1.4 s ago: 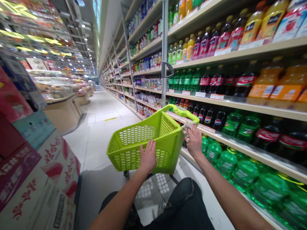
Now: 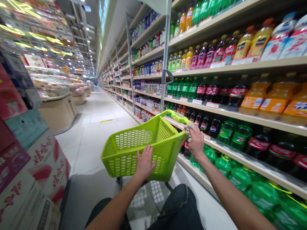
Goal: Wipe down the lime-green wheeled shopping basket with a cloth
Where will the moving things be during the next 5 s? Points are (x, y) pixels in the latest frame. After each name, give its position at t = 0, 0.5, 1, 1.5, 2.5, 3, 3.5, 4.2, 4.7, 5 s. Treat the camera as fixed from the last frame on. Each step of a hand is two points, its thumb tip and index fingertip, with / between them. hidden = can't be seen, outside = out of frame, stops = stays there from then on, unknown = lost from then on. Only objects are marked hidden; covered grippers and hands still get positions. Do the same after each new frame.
small whitish cloth: (189, 129) (178, 136) (166, 139) (164, 137) (152, 144) (165, 139) (181, 131) (177, 135) (168, 138) (164, 138)
left hand: (153, 161)/(153, 148) (145, 162)/(153, 148) (148, 163)/(154, 155) (147, 161)/(150, 163) (140, 165)/(143, 167) (139, 168)/(144, 166) (139, 168)/(146, 164) (140, 169)/(147, 163) stops
right hand: (191, 142)/(186, 132) (184, 145)/(177, 137) (174, 146)/(167, 140) (171, 146)/(163, 138) (161, 149)/(153, 144) (174, 146)/(166, 138) (185, 140)/(180, 132) (185, 141)/(179, 134) (176, 145)/(168, 138) (172, 146)/(165, 139)

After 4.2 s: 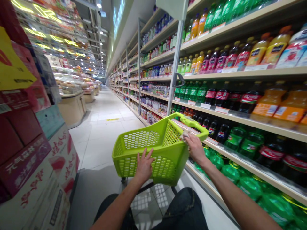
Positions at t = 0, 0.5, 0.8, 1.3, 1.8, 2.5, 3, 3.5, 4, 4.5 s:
small whitish cloth: (185, 136) (176, 138) (173, 139) (169, 142) (184, 136) (183, 137) (181, 138) (184, 136) (190, 138) (188, 142)
right hand: (194, 143)/(188, 135) (184, 146)/(177, 139) (180, 147)/(173, 139) (179, 147)/(171, 141) (189, 145)/(182, 138) (191, 145)/(185, 138) (191, 145)/(184, 138) (191, 144)/(184, 137) (194, 150)/(188, 141) (191, 155)/(186, 147)

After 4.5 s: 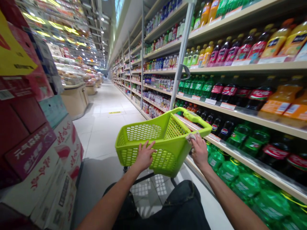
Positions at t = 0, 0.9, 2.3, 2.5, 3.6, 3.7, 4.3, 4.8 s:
small whitish cloth: (191, 137) (168, 143) (149, 161) (153, 145) (192, 138) (193, 141) (183, 134) (183, 133)
left hand: (150, 158)/(156, 154) (148, 159)/(154, 152) (127, 160)/(134, 146) (132, 159)/(138, 145) (152, 157)/(158, 144) (154, 158)/(159, 143) (154, 158)/(159, 143) (156, 158)/(160, 144)
right hand: (194, 151)/(188, 143) (174, 155)/(167, 148) (152, 163)/(147, 161) (157, 157)/(151, 152) (193, 152)/(188, 143) (194, 153)/(188, 145) (193, 139)/(186, 133) (193, 139)/(186, 133)

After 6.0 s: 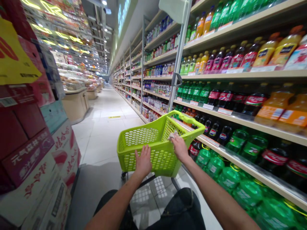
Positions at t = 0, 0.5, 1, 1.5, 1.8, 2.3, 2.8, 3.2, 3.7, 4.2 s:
lime-green wheeled shopping basket: (156, 143) (157, 142) (158, 140) (159, 141) (159, 140) (160, 139) (157, 138) (157, 138) (159, 138) (160, 137)
small whitish cloth: (172, 136) (165, 139) (168, 139) (160, 152) (169, 146) (155, 150) (150, 163) (159, 159) (169, 166) (175, 166)
left hand: (148, 163)/(150, 148) (138, 163)/(140, 149) (139, 166)/(141, 151) (143, 165)/(146, 154) (142, 160)/(146, 152) (143, 160)/(149, 152) (144, 163)/(150, 153) (143, 163)/(149, 153) (153, 164)/(158, 154) (157, 166)/(162, 155)
right hand: (177, 143)/(171, 138) (169, 146)/(164, 140) (170, 148)/(164, 142) (164, 162)/(156, 156) (172, 156)/(166, 150) (159, 159)/(153, 153) (153, 172)/(148, 169) (162, 168)/(157, 165) (173, 170)/(166, 165) (177, 170)/(173, 163)

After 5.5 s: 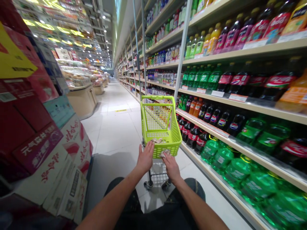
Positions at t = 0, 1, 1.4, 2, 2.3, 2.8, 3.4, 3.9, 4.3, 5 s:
lime-green wheeled shopping basket: (160, 128) (160, 127) (159, 125) (160, 126) (158, 125) (157, 124) (157, 122) (155, 124) (156, 126) (158, 127)
small whitish cloth: (165, 153) (161, 142) (161, 147) (167, 143) (157, 138) (149, 140) (171, 146) (160, 130) (152, 127) (151, 127)
left hand: (148, 157)/(154, 144) (147, 155)/(152, 145) (157, 150)/(159, 138) (165, 145)/(168, 142) (157, 142)/(159, 136) (147, 143)/(150, 142) (168, 147)/(171, 147) (162, 135)/(165, 135) (148, 128)/(151, 128) (147, 127)/(149, 127)
right hand: (168, 159)/(162, 153) (166, 150)/(160, 145) (167, 151)/(162, 140) (177, 150)/(171, 137) (173, 149)/(170, 136) (172, 147)/(168, 137) (176, 139)/(174, 136) (171, 144)/(169, 140) (173, 144)/(172, 139) (179, 140)/(177, 138)

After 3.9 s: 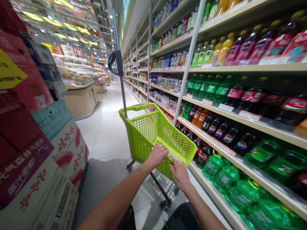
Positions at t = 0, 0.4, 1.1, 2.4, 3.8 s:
lime-green wheeled shopping basket: (157, 139) (158, 142) (160, 142) stops
small whitish cloth: (162, 147) (154, 143) (152, 143) (147, 130) (183, 150)
left hand: (164, 153)/(168, 153) (149, 143)/(153, 144) (148, 143)/(150, 142) (148, 133)/(148, 133) (144, 139)/(151, 131)
right hand: (173, 164)/(171, 159) (176, 164)/(175, 157) (182, 160)/(180, 156) (190, 153)/(186, 154) (184, 154)/(184, 148)

